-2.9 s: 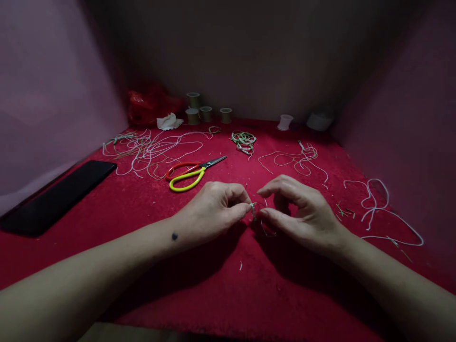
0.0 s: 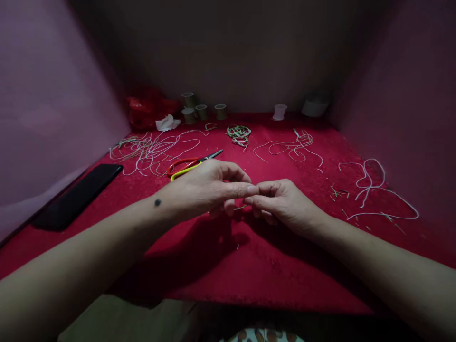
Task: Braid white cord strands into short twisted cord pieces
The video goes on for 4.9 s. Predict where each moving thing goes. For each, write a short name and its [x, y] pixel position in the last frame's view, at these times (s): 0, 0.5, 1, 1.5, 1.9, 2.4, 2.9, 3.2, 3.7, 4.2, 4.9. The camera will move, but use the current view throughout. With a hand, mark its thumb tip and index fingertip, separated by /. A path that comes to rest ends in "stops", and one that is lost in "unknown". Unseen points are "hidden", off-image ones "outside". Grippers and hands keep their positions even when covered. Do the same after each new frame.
short white-green braided cord with loop and loose strands: [248, 195] [247, 193] [245, 196] [245, 191] [242, 186] [243, 186] [242, 190] [242, 186] [243, 188] [245, 190] [245, 191]
left hand: [255, 186]/[250, 188] [251, 182]/[245, 187] [246, 180]/[240, 188] [244, 179]/[239, 187] [249, 186]/[244, 192] [251, 192]/[247, 196] [251, 197]/[238, 205] [248, 191]/[240, 201] [248, 195]/[245, 198] [246, 196]/[244, 198] [244, 187]/[240, 192]
right hand: [246, 199]/[253, 211] [246, 203]/[249, 210] [248, 206]/[244, 207] [245, 201]/[247, 209] [246, 197]/[249, 209] stops

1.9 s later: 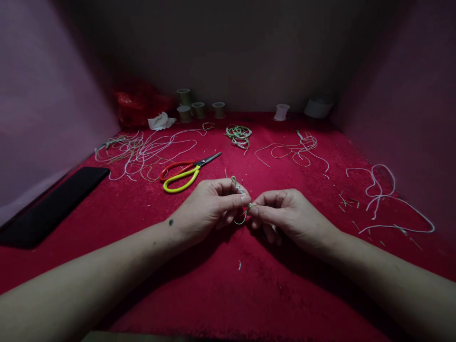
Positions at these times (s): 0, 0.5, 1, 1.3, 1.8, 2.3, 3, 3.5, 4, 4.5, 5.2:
left hand: [254, 198]/[247, 204] [255, 204]/[250, 208] [255, 210]/[241, 219] [252, 203]/[243, 214] [252, 208]/[248, 211] [250, 208]/[247, 210] [247, 198]/[242, 203] [244, 188]/[241, 194] [248, 191]/[243, 206] [246, 186]/[244, 202] [247, 219]/[241, 227]
right hand: [250, 210]/[253, 223] [252, 210]/[256, 222] [254, 220]/[255, 226] [252, 214]/[256, 220] [251, 213]/[255, 220] [252, 214]/[256, 221] [252, 214]/[255, 222] [252, 214]/[255, 222] [248, 214]/[252, 223] [253, 206]/[252, 216] [255, 211]/[252, 220]

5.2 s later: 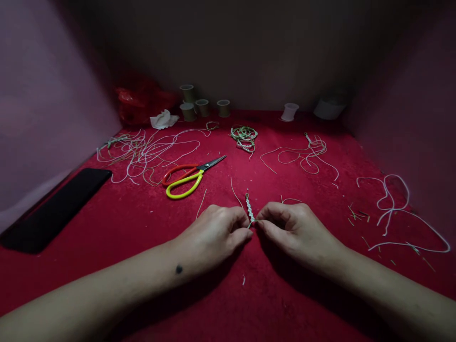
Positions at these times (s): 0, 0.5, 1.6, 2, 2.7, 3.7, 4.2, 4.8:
left hand: [252, 231]/[246, 239] [246, 228]/[243, 239] [245, 192]/[240, 202] [242, 189]/[247, 203] [250, 204]/[242, 211] [249, 202]/[244, 209] [248, 200]/[244, 212] [248, 202]/[241, 211]
right hand: [261, 223]/[257, 231] [256, 217]/[258, 232] [241, 224]/[247, 238] [244, 217]/[248, 233] [246, 213]/[255, 234] [249, 214]/[251, 225] [248, 215]/[252, 223] [249, 220]/[250, 223]

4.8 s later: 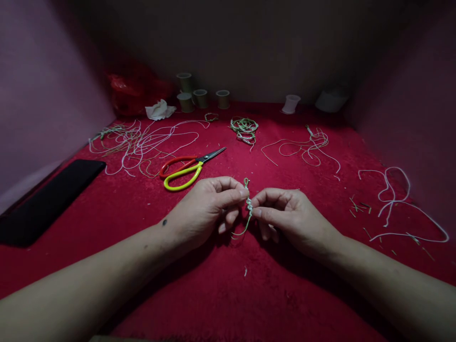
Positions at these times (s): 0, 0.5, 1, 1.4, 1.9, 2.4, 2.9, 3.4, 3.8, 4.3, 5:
short white-green braided cord with loop and loose strands: [249, 205] [252, 195] [255, 195] [258, 191] [259, 192] [256, 195] [258, 197] [261, 193] [261, 201] [259, 195] [258, 202]
left hand: [250, 192]/[243, 202] [253, 204]/[250, 211] [257, 209]/[252, 211] [256, 209]/[250, 210] [253, 206]/[251, 215] [256, 212]/[248, 218] [255, 215]/[249, 219] [255, 199]/[256, 206] [257, 212]/[254, 220] [262, 202]/[252, 211] [262, 220]/[257, 217]
right hand: [251, 211]/[251, 213] [255, 200]/[256, 213] [255, 197]/[257, 214] [257, 194]/[259, 208] [255, 199]/[260, 209] [252, 203]/[259, 213] [253, 200]/[258, 211] [261, 193]/[260, 196] [260, 200]/[260, 201] [258, 195]/[258, 203] [261, 194]/[266, 207]

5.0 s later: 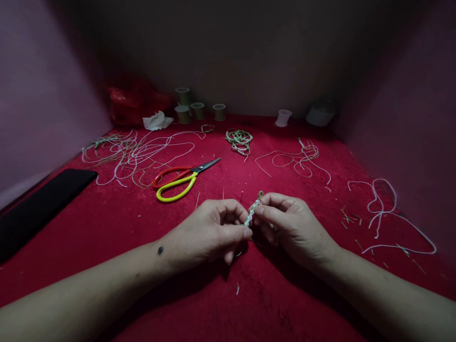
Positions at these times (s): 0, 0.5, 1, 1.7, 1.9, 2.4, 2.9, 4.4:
short white-green braided cord with loop and loose strands: [251, 215] [252, 209] [254, 208] [243, 209] [243, 210] [243, 209] [244, 209] [243, 222]
left hand: [255, 234]/[250, 231] [254, 226]/[241, 212] [247, 220]/[245, 231] [251, 226]/[244, 243] [247, 224]/[245, 238] [234, 205]/[243, 197] [235, 203]/[242, 191] [241, 213]/[241, 218]
right hand: [253, 206]/[258, 220] [257, 202]/[263, 217] [252, 207]/[254, 216] [245, 212]/[245, 234] [246, 216]/[248, 233] [245, 213]/[249, 227] [244, 210]/[249, 233] [245, 231]/[257, 247]

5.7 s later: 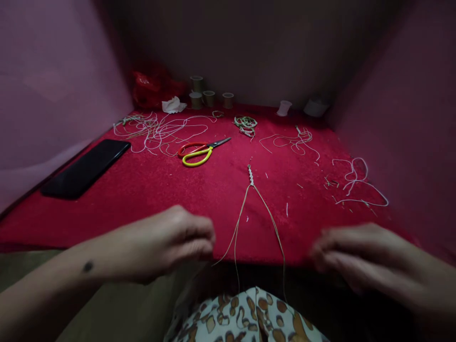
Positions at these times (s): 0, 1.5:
left hand: [212, 256]/[201, 270] [249, 186]/[249, 186]
right hand: [322, 267]/[315, 269] [258, 184]/[258, 185]

